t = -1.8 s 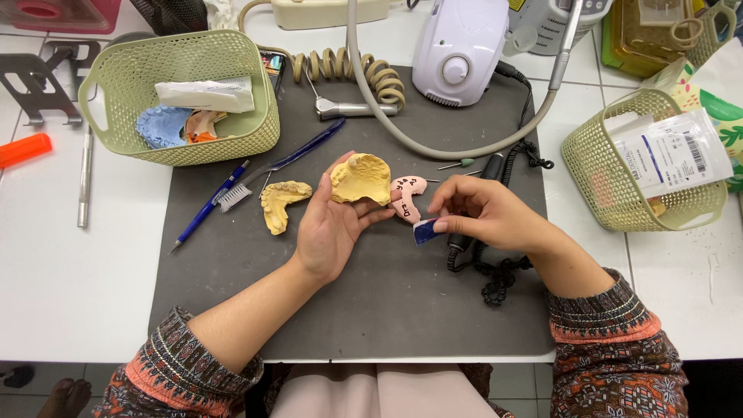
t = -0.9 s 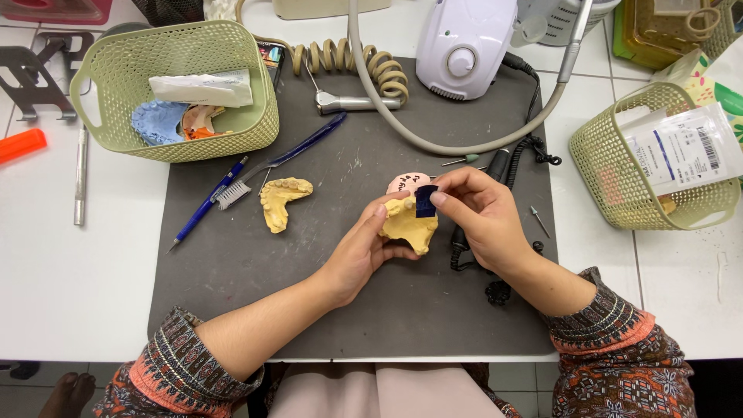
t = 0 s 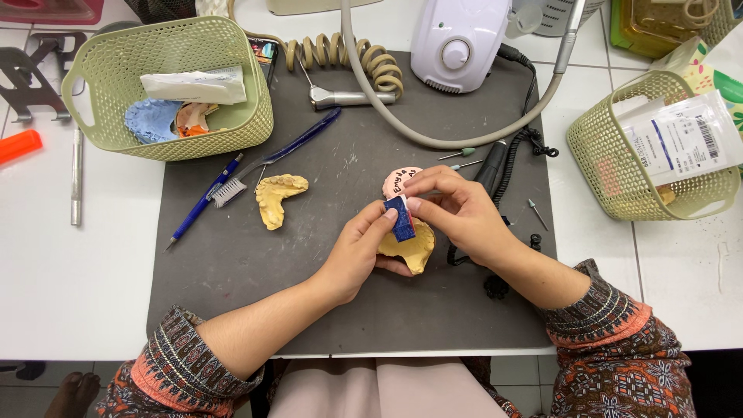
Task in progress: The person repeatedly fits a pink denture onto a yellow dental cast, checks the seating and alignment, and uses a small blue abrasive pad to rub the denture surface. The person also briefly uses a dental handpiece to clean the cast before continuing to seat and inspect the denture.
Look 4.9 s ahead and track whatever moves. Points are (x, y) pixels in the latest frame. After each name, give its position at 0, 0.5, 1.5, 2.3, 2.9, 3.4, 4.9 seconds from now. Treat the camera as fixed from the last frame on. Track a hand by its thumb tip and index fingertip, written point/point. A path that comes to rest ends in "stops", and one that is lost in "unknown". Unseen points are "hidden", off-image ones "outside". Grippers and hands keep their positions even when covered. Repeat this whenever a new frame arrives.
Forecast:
yellow full-arch dental cast: (410, 244) (394, 224) (382, 187) (374, 212) (381, 214) (398, 226) (397, 201)
pink denture model: (401, 181) (398, 190) (388, 216) (399, 216) (407, 221) (423, 238) (419, 215)
small blue pad: (399, 218) (373, 201) (359, 194) (379, 212) (389, 232) (399, 258) (395, 207)
left hand: (391, 211)/(411, 215) (363, 199)/(384, 198) (355, 204)/(367, 182) (386, 245)/(364, 196) (399, 266)/(373, 211) (419, 286)/(380, 216) (402, 246)/(386, 184)
right hand: (414, 207)/(406, 198) (413, 222)/(396, 170) (378, 251)/(403, 186) (389, 256)/(412, 187) (392, 262)/(417, 199) (390, 262)/(437, 227) (396, 250)/(439, 194)

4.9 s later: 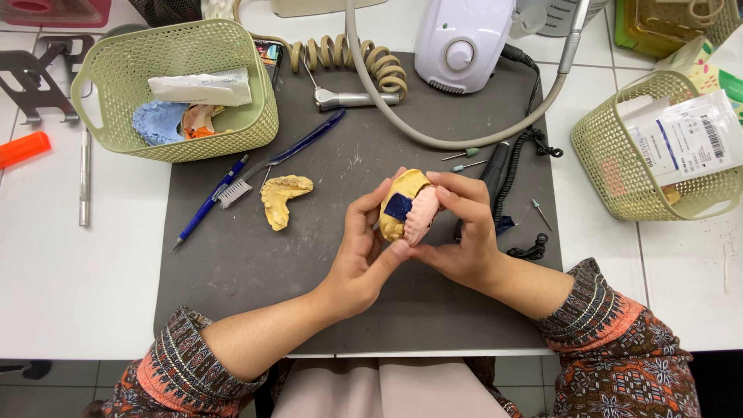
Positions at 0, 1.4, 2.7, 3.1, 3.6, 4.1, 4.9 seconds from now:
yellow full-arch dental cast: (399, 201) (434, 210) (435, 201) stops
pink denture model: (421, 215) (433, 239) (411, 208) (411, 212) (414, 215) (415, 218) (426, 227)
small blue pad: (398, 207) (399, 214) (402, 168) (403, 173) (406, 177) (406, 181) (408, 197)
left hand: (404, 246)/(389, 184) (405, 245)/(388, 224) (392, 214)/(397, 177) (394, 215)/(398, 181) (394, 216)/(403, 182) (395, 218)/(400, 187) (402, 224)/(406, 206)
right hand: (399, 249)/(442, 194) (410, 255)/(454, 201) (452, 218)/(441, 171) (452, 223)/(439, 177) (452, 227)/(440, 179) (455, 228)/(443, 180) (410, 253)/(447, 181)

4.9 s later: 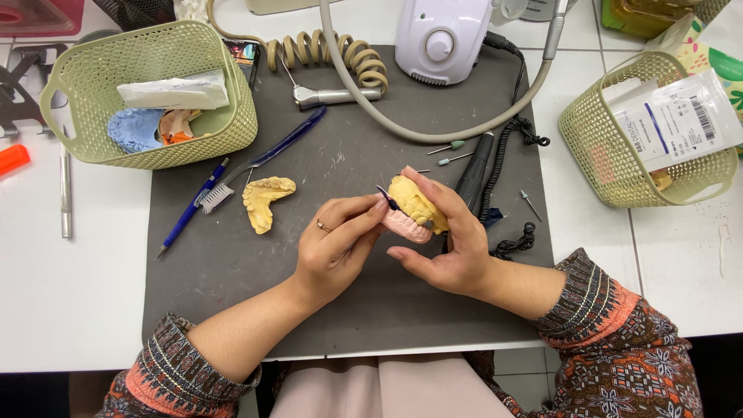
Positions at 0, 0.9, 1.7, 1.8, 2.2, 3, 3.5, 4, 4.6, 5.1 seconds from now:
yellow full-arch dental cast: (417, 202) (417, 200) (417, 200) (417, 199) (415, 227) (398, 230) (418, 210) (406, 204) (401, 204) (402, 196)
pink denture model: (406, 226) (409, 222) (410, 223) (410, 222) (410, 256) (394, 262) (405, 235) (392, 226) (389, 224) (390, 214)
small blue pad: (387, 197) (385, 191) (386, 193) (386, 192) (416, 243) (435, 252) (450, 246) (430, 248) (428, 245) (427, 235)
left hand: (383, 224)/(384, 207) (383, 223)/(384, 204) (386, 225)/(384, 203) (387, 226)/(385, 203) (399, 272)/(383, 195) (401, 276)/(385, 214) (410, 278)/(384, 207) (401, 253)/(393, 206) (401, 251)/(392, 209) (398, 238)/(393, 203)
right hand: (392, 253)/(423, 180) (391, 238)/(419, 177) (392, 235)/(421, 178) (394, 234)/(421, 180) (417, 275)/(435, 210) (404, 258)/(427, 209) (409, 250)/(455, 207) (396, 239)/(413, 212) (389, 241)/(411, 207) (392, 234)/(412, 194)

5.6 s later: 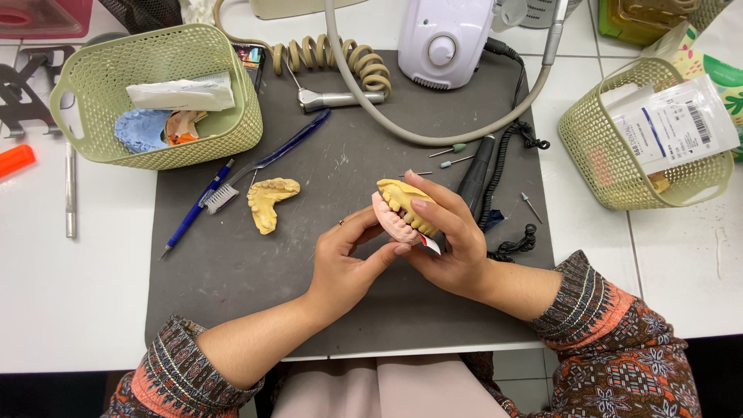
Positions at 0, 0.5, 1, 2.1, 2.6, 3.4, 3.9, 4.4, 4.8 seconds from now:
yellow full-arch dental cast: (406, 202) (405, 203) (411, 206) (417, 211) (422, 208) stops
pink denture model: (394, 222) (393, 222) (391, 222) (399, 230) (403, 226) (404, 224) (403, 222) (408, 225) (409, 225)
small blue pad: (430, 243) (428, 243) (427, 242) (410, 229) (407, 217) (403, 209) (396, 202) (400, 205) (399, 207)
left hand: (403, 247)/(394, 209) (404, 248)/(394, 209) (403, 247)/(397, 211) (396, 241)/(404, 230) (394, 233)/(407, 228) (390, 225)/(408, 226) (384, 219)/(406, 226) (390, 222)/(411, 231) (392, 223)/(412, 230)
right hand: (393, 242)/(418, 202) (394, 242)/(417, 201) (395, 241)/(439, 196) (401, 249)/(429, 199) (404, 247)/(427, 196) (401, 241)/(424, 190) (402, 242)/(416, 187) (401, 241)/(422, 189) (405, 240)/(422, 191)

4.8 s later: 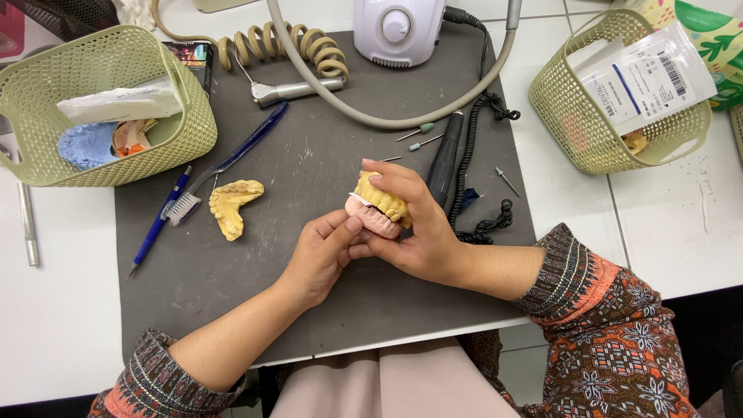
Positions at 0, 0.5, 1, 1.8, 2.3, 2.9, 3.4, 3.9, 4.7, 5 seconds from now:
yellow full-arch dental cast: (383, 197) (383, 200) (393, 174) (401, 198) (411, 195) (494, 221) (560, 320) (581, 359) (477, 81) (507, 133)
pink denture model: (371, 217) (375, 221) (378, 190) (387, 208) (397, 208) (441, 266) (489, 330) (491, 356) (471, 121) (486, 174)
small blue pad: (360, 199) (361, 205) (374, 172) (379, 205) (400, 205) (519, 316) outside hidden hidden hidden
left hand: (356, 216)/(379, 221) (359, 224)/(380, 218) outside/(377, 335) unknown
right hand: (368, 233)/(375, 181) (369, 234)/(377, 189) (371, 206)/(388, 149) (379, 226)/(391, 174) (390, 230)/(408, 179) (540, 210)/(463, 139) (555, 308)/(646, 297) (582, 328)/(643, 318) (559, 159)/(599, 74) (604, 145)/(632, 136)

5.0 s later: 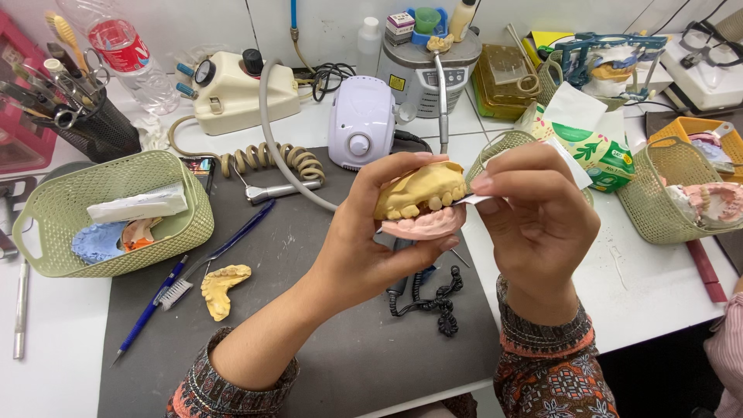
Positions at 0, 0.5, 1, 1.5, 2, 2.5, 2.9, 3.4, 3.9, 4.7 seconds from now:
yellow full-arch dental cast: (420, 190) (413, 188) (417, 198) (402, 185) (384, 200) (397, 220) (428, 226) (437, 236) (427, 222) (427, 219)
pink denture model: (424, 225) (421, 220) (426, 233) (475, 248) (432, 257) (385, 267) (346, 275) (346, 275) hidden hidden
small blue pad: (471, 199) (467, 199) (462, 208) (526, 252) (415, 265) (353, 273) (320, 276) stops
left hand: (448, 243)/(418, 163) (449, 242)/(409, 154) (442, 263)/(397, 168) (362, 202)/(375, 154) (331, 200)/(358, 165) (352, 206)/(389, 146) (415, 247)/(420, 177) (429, 261)/(421, 194) (404, 241)/(403, 177) (411, 236)/(404, 179)
right hand: (476, 195)/(488, 188) (482, 207)/(489, 195) (455, 239)/(490, 206) (498, 205)/(559, 226) (334, 248)/(317, 233) (380, 240)/(374, 212) (455, 331)/(532, 190) (465, 283)/(510, 171) (541, 278)/(489, 244) (444, 256)/(487, 165)

